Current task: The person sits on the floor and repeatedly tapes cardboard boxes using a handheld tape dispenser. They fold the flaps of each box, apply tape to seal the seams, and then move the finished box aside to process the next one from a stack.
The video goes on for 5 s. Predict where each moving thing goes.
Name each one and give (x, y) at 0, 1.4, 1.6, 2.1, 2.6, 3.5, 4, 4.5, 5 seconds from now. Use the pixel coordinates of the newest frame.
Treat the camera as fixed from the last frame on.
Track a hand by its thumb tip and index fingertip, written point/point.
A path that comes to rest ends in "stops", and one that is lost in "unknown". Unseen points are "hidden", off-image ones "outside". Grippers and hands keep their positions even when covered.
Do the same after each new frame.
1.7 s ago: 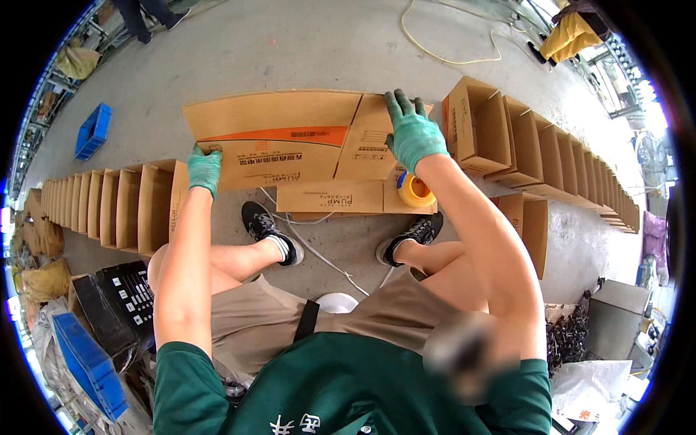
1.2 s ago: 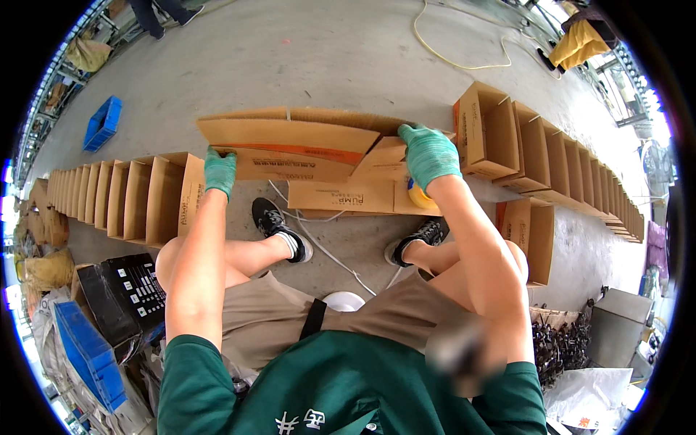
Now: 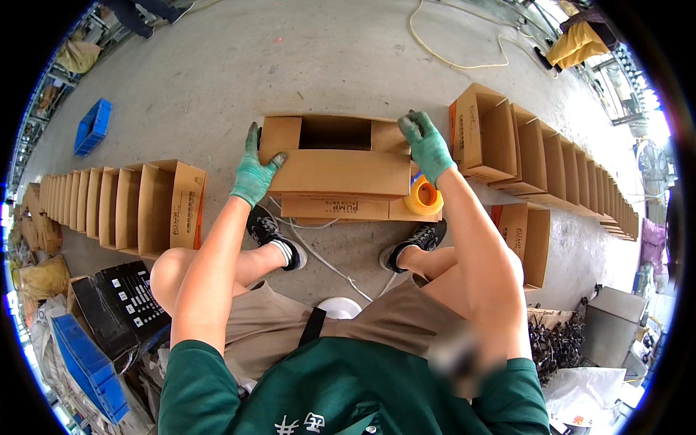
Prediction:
brown cardboard box with orange stripe: (335, 156) (340, 159) (338, 158) (326, 162) (311, 160) (312, 162) (322, 161) (338, 164) (336, 163)
blue and orange tape dispenser: (423, 196) (439, 163) (435, 120) (370, 148) (381, 148) (355, 150) (369, 148) (454, 166) (424, 169)
left hand: (284, 155)/(259, 128) (271, 153)/(260, 131) (276, 149)/(267, 127) (275, 150)/(267, 129) (332, 146)/(351, 157) (257, 162)/(262, 164) (273, 144)/(275, 127) (283, 154)/(270, 129) (401, 170)/(412, 152)
right hand: (398, 126)/(402, 120) (419, 166)/(421, 158) (452, 117)/(447, 100) (382, 136)/(383, 138) (392, 138)/(392, 144) (359, 149)/(371, 146) (380, 146)/(389, 144) (459, 171)/(461, 158) (420, 176)/(418, 166)

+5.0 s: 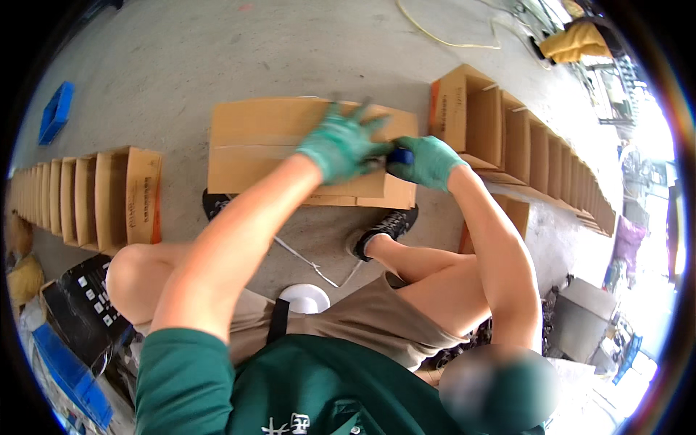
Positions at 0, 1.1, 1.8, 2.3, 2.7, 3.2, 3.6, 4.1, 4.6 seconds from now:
brown cardboard box with orange stripe: (299, 147) (295, 150) (320, 66) (540, 147) (479, 241) (464, 233) (487, 232) (500, 232) (500, 232)
brown cardboard box with orange stripe: (350, 200) (350, 200) (350, 200) (350, 200) (350, 200) (350, 200) (350, 200) (350, 200) (323, 155)
blue and orange tape dispenser: (400, 158) (409, 154) (388, 154) (388, 154) (388, 154) (388, 154) (388, 154) (388, 154) (386, 147)
brown cardboard box with orange stripe: (507, 217) (507, 217) (507, 217) (507, 217) (507, 217) (507, 217) (528, 247) (535, 244) (534, 244)
left hand: (374, 159)/(388, 138) (264, 138)/(230, 111) (127, 93)/(178, 78) (470, 122)/(484, 67) (208, 110)/(218, 95) (180, 135)/(188, 126) (179, 143)/(184, 137) (221, 149)/(223, 140) (247, 156)/(245, 147)
right hand: (395, 167)/(394, 153) (409, 128)/(403, 129) (481, 105)/(471, 87) (554, 261)/(553, 249) (473, 288)/(469, 283) (438, 256)/(449, 248) (472, 256)/(479, 249) (499, 227)/(511, 219) (374, 175)/(372, 152)

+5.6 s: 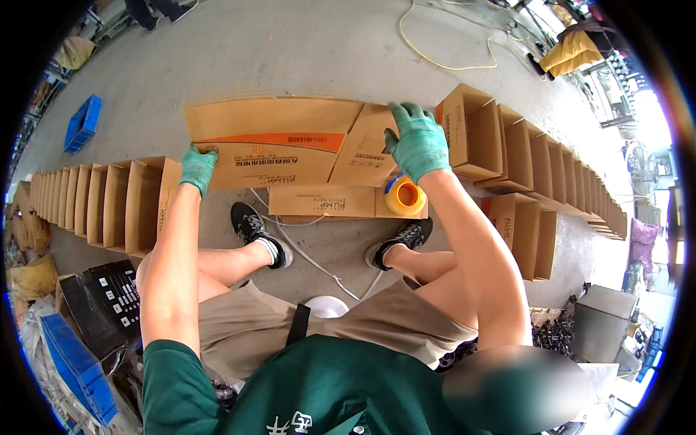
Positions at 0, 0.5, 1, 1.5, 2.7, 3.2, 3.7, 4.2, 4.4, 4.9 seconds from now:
brown cardboard box with orange stripe: (304, 144) (307, 150) (329, 144) (324, 153) (326, 164) (328, 166) (326, 162) (325, 164) (319, 164) (307, 160)
blue and orange tape dispenser: (405, 196) (405, 196) (405, 196) (405, 196) hidden (416, 179) (424, 132) (369, 152) stops
left hand: (213, 153)/(208, 139) (225, 166)/(215, 149) (258, 167)/(245, 130) (268, 154)/(246, 128) (261, 146)/(254, 123) (259, 148)/(252, 127) (256, 149)/(251, 128) (262, 147)/(256, 126) (259, 144)/(254, 124) (309, 143)/(335, 159)
right hand: (391, 133)/(394, 105) (398, 155)/(388, 140) (376, 166)/(370, 147) (398, 116)/(401, 115) (374, 161)/(387, 133) (402, 186)/(402, 179) (432, 119)/(432, 107) (378, 138)/(374, 135) (376, 144)/(376, 147) (382, 147)/(385, 152)

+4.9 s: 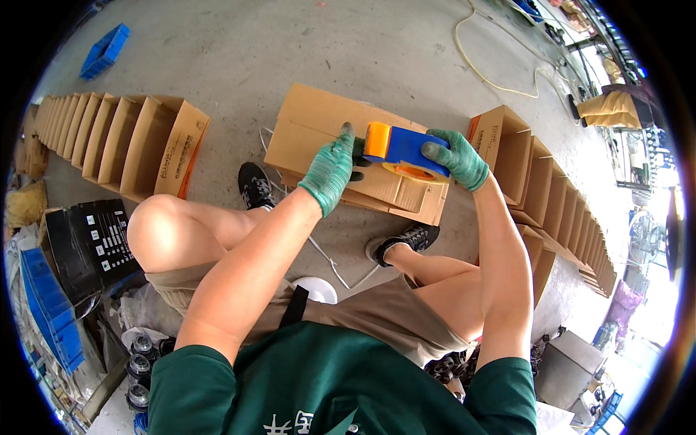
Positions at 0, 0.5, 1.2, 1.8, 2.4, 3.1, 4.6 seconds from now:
brown cardboard box with orange stripe: (339, 139) (339, 139) (332, 139) (336, 142) (354, 147) (357, 146) (443, 90)
blue and orange tape dispenser: (407, 151) (405, 149) (372, 136) (371, 139) (503, 201) (437, 179) (429, 180)
left hand: (348, 122)/(368, 144) (351, 134)/(359, 137) (254, 115)/(257, 120) (296, 114)/(301, 95) (298, 118)/(297, 94) (418, 179)/(432, 161) (241, 45)/(288, 47)
right hand: (424, 148)/(421, 152) (419, 149)/(416, 150) (383, 140)/(393, 137) (376, 139)/(390, 141) (502, 207)/(506, 201) (428, 184)/(432, 171) (539, 171)/(518, 146)

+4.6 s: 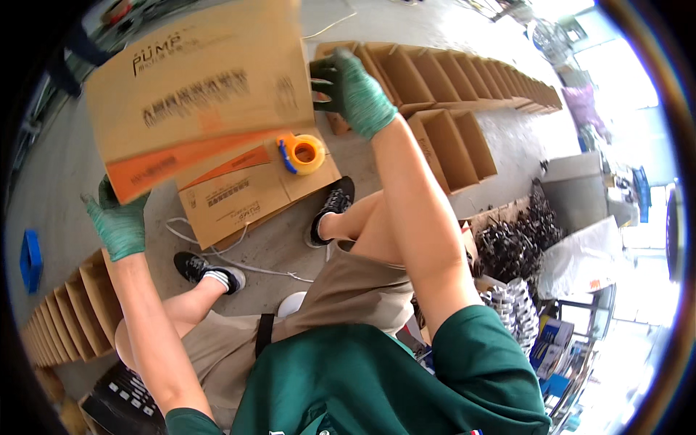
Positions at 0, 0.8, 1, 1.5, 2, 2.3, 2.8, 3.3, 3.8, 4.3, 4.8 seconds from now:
brown cardboard box with orange stripe: (444, 150) (444, 150) (444, 150) (455, 147) (468, 137) (474, 137) stops
brown cardboard box with orange stripe: (201, 98) (401, 157) (399, 152) (417, 150) (432, 144) (418, 135) stops
brown cardboard box with orange stripe: (252, 190) (252, 190) (252, 190) (252, 190) (252, 190) (252, 190) (247, 177) (197, 168) (195, 181) (191, 186) (203, 167)
blue and orange tape dispenser: (301, 153) (301, 153) (301, 153) (301, 153) (301, 153) (301, 153) (302, 148) (303, 166) (297, 171) stops
brown cardboard box with orange stripe: (475, 145) (475, 145) (475, 145) (480, 141) (490, 136) stops
left hand: (91, 191)/(115, 165) (223, 157)/(226, 151) (161, 190)/(165, 185) (146, 211)/(149, 212) (172, 216)/(171, 213) (184, 220)/(179, 216) (182, 203)/(178, 198) (130, 219)/(123, 210) (113, 214)/(107, 214) (122, 213)/(122, 221) (135, 210)/(131, 210)
right hand: (331, 65)/(309, 66) (413, 197)/(411, 199) (403, 193)/(422, 181) (406, 180)/(398, 165) (436, 148)/(430, 142) (329, 149)/(315, 135) (298, 169)/(292, 161) (294, 165)/(295, 156) (259, 141)/(236, 112) (257, 137)/(239, 137) (269, 112)/(259, 96)

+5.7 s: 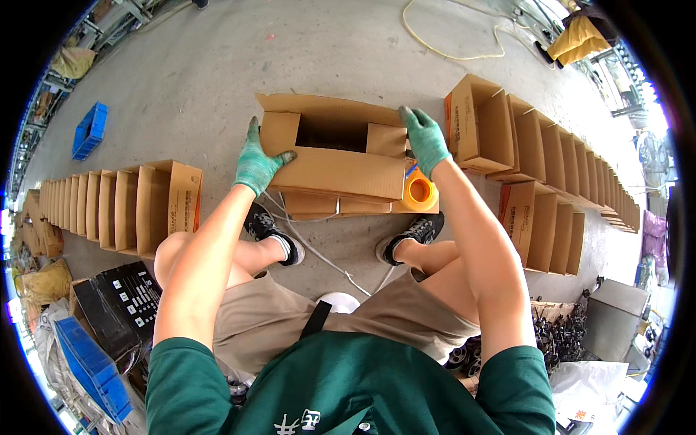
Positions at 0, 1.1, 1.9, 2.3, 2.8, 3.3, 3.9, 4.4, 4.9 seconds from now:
brown cardboard box with orange stripe: (332, 149) (329, 161) (331, 161) (323, 161) (311, 160) (311, 160) (309, 162) (321, 161) (333, 162)
blue and orange tape dispenser: (419, 190) (419, 190) (426, 116) (350, 143) (359, 147) (359, 147) (337, 149) (338, 149) (477, 159)
left hand: (288, 157)/(252, 121) (262, 151)/(250, 130) (264, 151)/(255, 130) (266, 151)/(257, 129) (303, 139)/(326, 154) (316, 149)/(328, 146) (231, 160)/(236, 162) (266, 151)/(262, 136) (271, 153)/(264, 134)
right hand: (398, 112)/(396, 114) (392, 147)/(396, 124) (440, 116)/(437, 98) (362, 136)/(362, 130) (374, 142)/(383, 146) (371, 145)/(381, 145) (345, 146)/(361, 144) (343, 147)/(361, 144) (476, 160)/(481, 154)

